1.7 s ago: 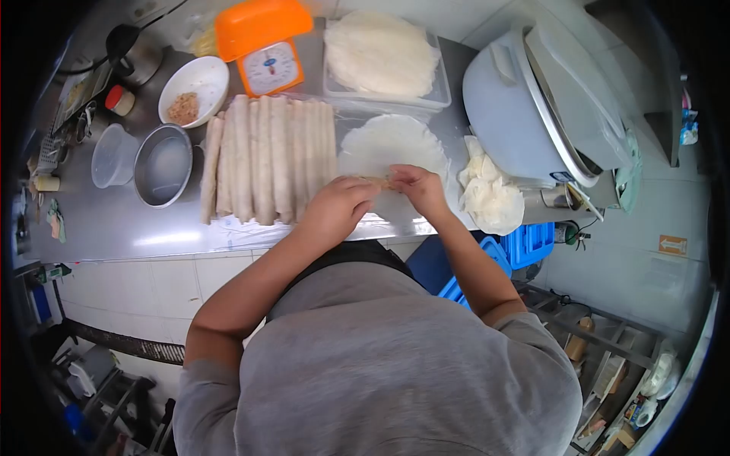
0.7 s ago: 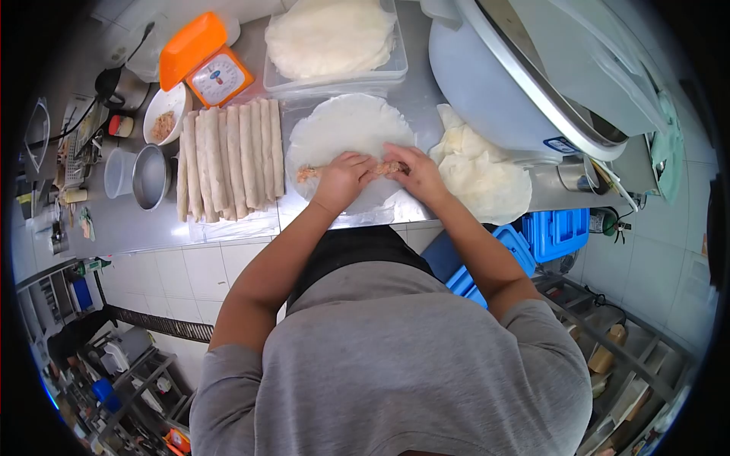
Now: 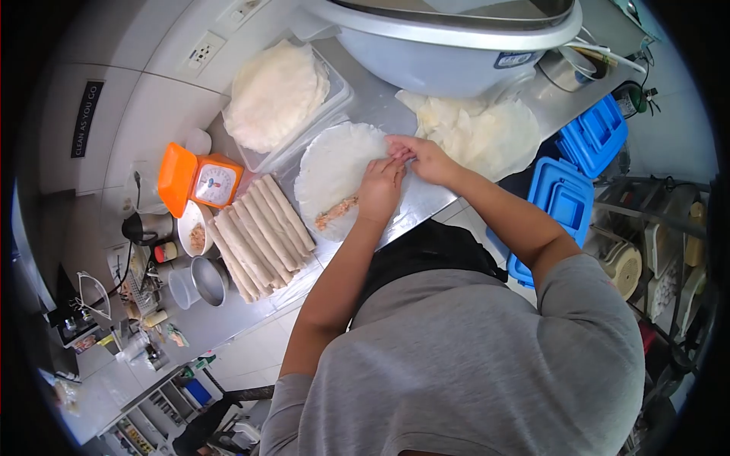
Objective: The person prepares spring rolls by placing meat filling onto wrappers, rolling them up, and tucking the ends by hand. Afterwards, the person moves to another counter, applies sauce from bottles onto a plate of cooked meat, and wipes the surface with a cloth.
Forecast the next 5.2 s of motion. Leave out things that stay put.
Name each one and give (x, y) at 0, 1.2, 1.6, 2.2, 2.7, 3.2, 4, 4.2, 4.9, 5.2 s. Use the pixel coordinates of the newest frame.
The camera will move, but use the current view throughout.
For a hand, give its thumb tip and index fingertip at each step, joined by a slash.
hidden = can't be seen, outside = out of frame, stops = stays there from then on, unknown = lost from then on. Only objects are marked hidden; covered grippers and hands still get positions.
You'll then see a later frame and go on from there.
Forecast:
round spring roll wrapper: (344, 178) (339, 176) (332, 166) (328, 177) (309, 191) (186, 308) (306, 194) (309, 199) (324, 192) (332, 190)
left hand: (405, 173)/(400, 159) (347, 229)/(325, 207) (315, 192)/(299, 187) (309, 182)/(322, 160) (300, 183)/(293, 154) (223, 355)/(213, 342) (316, 240)/(321, 221) (313, 242)/(312, 221) (358, 217)/(348, 204) (366, 209)/(354, 203)
right hand: (410, 162)/(388, 141) (372, 180)/(374, 176) (362, 152)/(363, 146) (350, 218)/(346, 203) (341, 218)/(338, 202) (219, 303)/(207, 284) (328, 221)/(312, 189) (338, 198)/(321, 159) (367, 190)/(360, 149) (376, 206)/(366, 192)

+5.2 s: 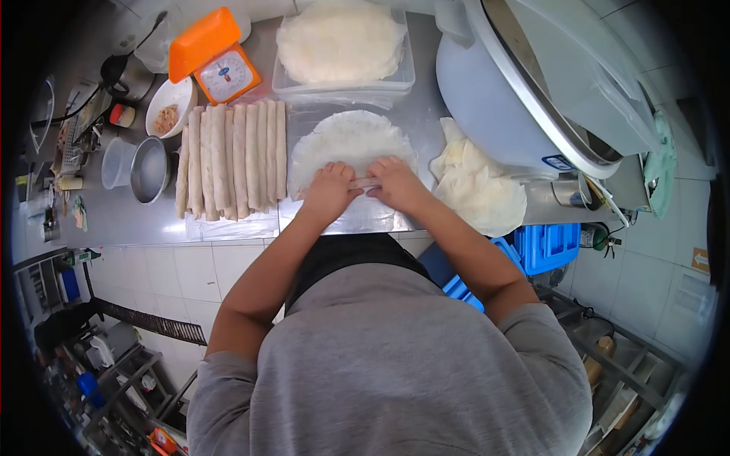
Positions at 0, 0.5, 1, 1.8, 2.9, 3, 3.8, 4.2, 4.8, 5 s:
round spring roll wrapper: (354, 157) (346, 160) (349, 154) (351, 143) (354, 113) (357, 111) (336, 88) (332, 108) (320, 209) (297, 222)
left hand: (359, 193)/(351, 180) (304, 196)/(301, 188) (323, 195)/(330, 179) (324, 161)/(328, 155) (338, 128)/(343, 115) (347, 147)/(355, 123) (318, 76)/(319, 67) (373, 107)/(364, 107) (383, 178)/(369, 181) (376, 176)/(356, 184)
right hand: (371, 195)/(371, 177) (397, 179)/(398, 173) (393, 180)/(383, 172) (386, 148)/(382, 144) (379, 120)/(372, 108) (376, 133)/(366, 117) (387, 127)/(378, 129) (344, 182)/(348, 115) (350, 215)/(339, 167) (415, 200)/(354, 155)

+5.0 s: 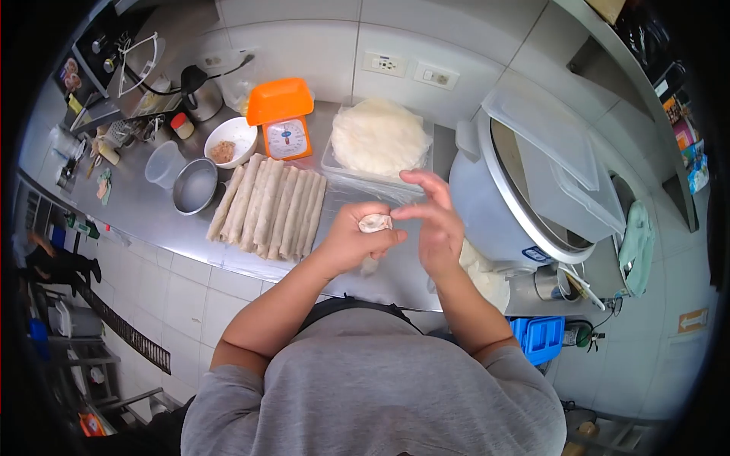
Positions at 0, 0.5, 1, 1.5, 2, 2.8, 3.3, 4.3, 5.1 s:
round spring roll wrapper: (373, 231) (378, 236) (384, 225) (377, 237) (388, 239) (386, 234) (316, 249) (283, 242) (328, 227)
left hand: (404, 234)/(390, 238) (404, 245)/(400, 246) (408, 241)/(403, 237) (368, 169)/(364, 192) (389, 243)/(395, 230) (401, 249)/(395, 247) (346, 250)/(338, 256) (322, 243)/(313, 251) (254, 154)/(252, 143)
right hand: (431, 238)/(398, 215) (379, 276)/(384, 233) (390, 265)/(390, 227) (368, 237)/(368, 244) (408, 240)/(397, 256) (387, 238)/(387, 222) (319, 255)/(317, 238) (284, 256)/(281, 233) (321, 222)/(314, 212)

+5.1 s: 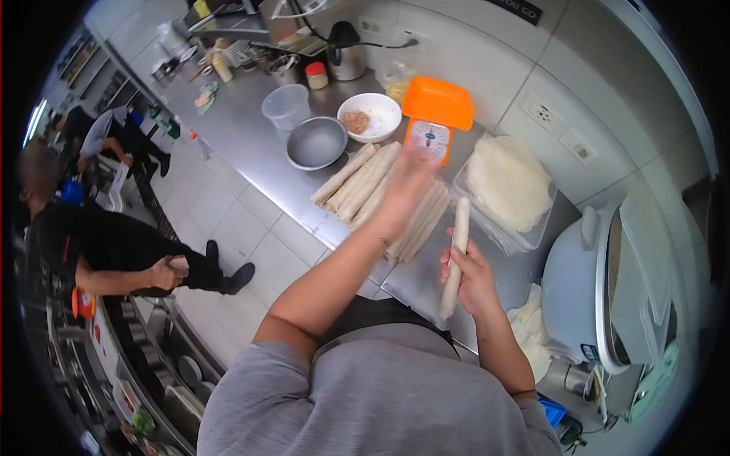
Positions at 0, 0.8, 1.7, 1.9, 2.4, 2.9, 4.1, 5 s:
round spring roll wrapper: (509, 182) (509, 182) (526, 187) (505, 248) (485, 278) (431, 237) stops
portion of pink meat filling: hidden hidden hidden hidden hidden hidden (403, 71) (433, 102)
left hand: (431, 160)/(421, 142) (376, 193)/(370, 170) (401, 205)/(403, 166) (480, 219)/(469, 156) (445, 267)/(452, 257) (392, 230)/(407, 210) (245, 173)/(251, 163) (216, 173)/(222, 165)
right hand: (455, 251)/(447, 235) (449, 195)/(465, 185) (555, 157)/(550, 152) (545, 199)/(539, 194) (477, 288)/(482, 275) (388, 139)/(387, 121) (393, 70)/(396, 65) (370, 132)/(370, 117)

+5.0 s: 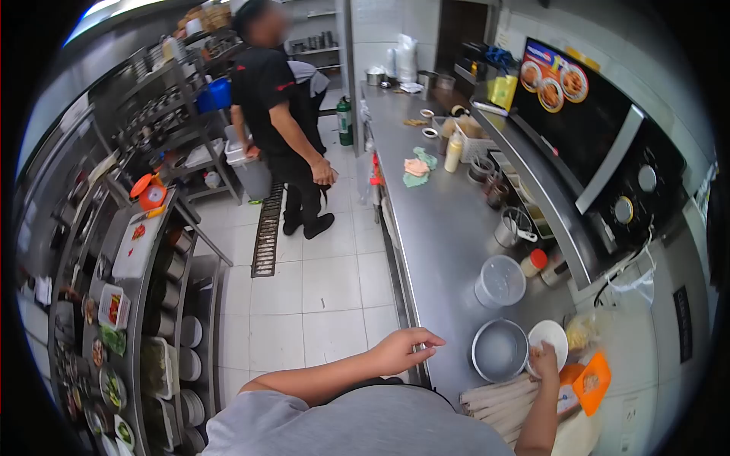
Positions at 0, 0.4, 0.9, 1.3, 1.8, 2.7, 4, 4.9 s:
portion of pink meat filling: (591, 382) (591, 382) (591, 382) (591, 382) (591, 382) (591, 382) outside outside
left hand: (433, 352)/(442, 344) (407, 341)/(414, 331) (413, 346)/(422, 337) (425, 344)/(433, 337) (464, 360)/(472, 355) (477, 386)/(483, 382) outside outside
right hand: (533, 357)/(542, 343) (532, 351)/(536, 349) (549, 341)/(549, 338) (605, 347)/(605, 346) (628, 389)/(630, 378) (601, 374)/(604, 374) outside outside

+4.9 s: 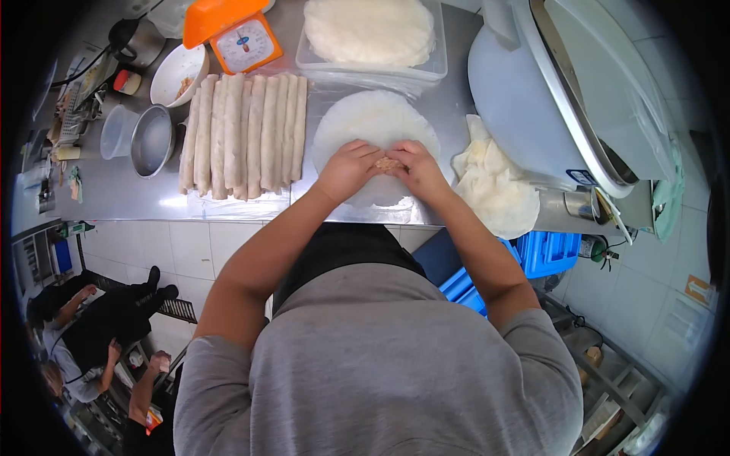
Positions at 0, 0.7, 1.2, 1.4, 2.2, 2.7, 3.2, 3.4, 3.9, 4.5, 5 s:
portion of pink meat filling: (386, 164) (386, 163) (352, 162) (350, 160) (363, 161) (363, 161) (363, 161) (363, 161) (363, 161) (363, 161) (350, 162)
small pinch of pink meat filling: hidden hidden hidden hidden (163, 91) (176, 81) (155, 66) (165, 61) (126, 41) (379, 155) (408, 163)
left hand: (379, 173)/(383, 155) (363, 169)/(365, 153) (337, 167)/(346, 150) (332, 163)/(340, 146) (186, 187)/(188, 164) (128, 203)/(129, 193) (122, 175)/(130, 161) (120, 183)/(127, 169) (107, 169)/(115, 151) (354, 169)/(356, 155) (398, 172)/(404, 156)
right hand: (392, 172)/(389, 155) (400, 171)/(402, 149) (359, 171)/(355, 156) (355, 167)/(354, 156) (170, 88)/(163, 82) (173, 76)/(175, 74) (148, 66)/(151, 63) (161, 70)/(161, 63) (123, 43)/(125, 32) (378, 144)/(380, 139) (417, 169)/(416, 163)

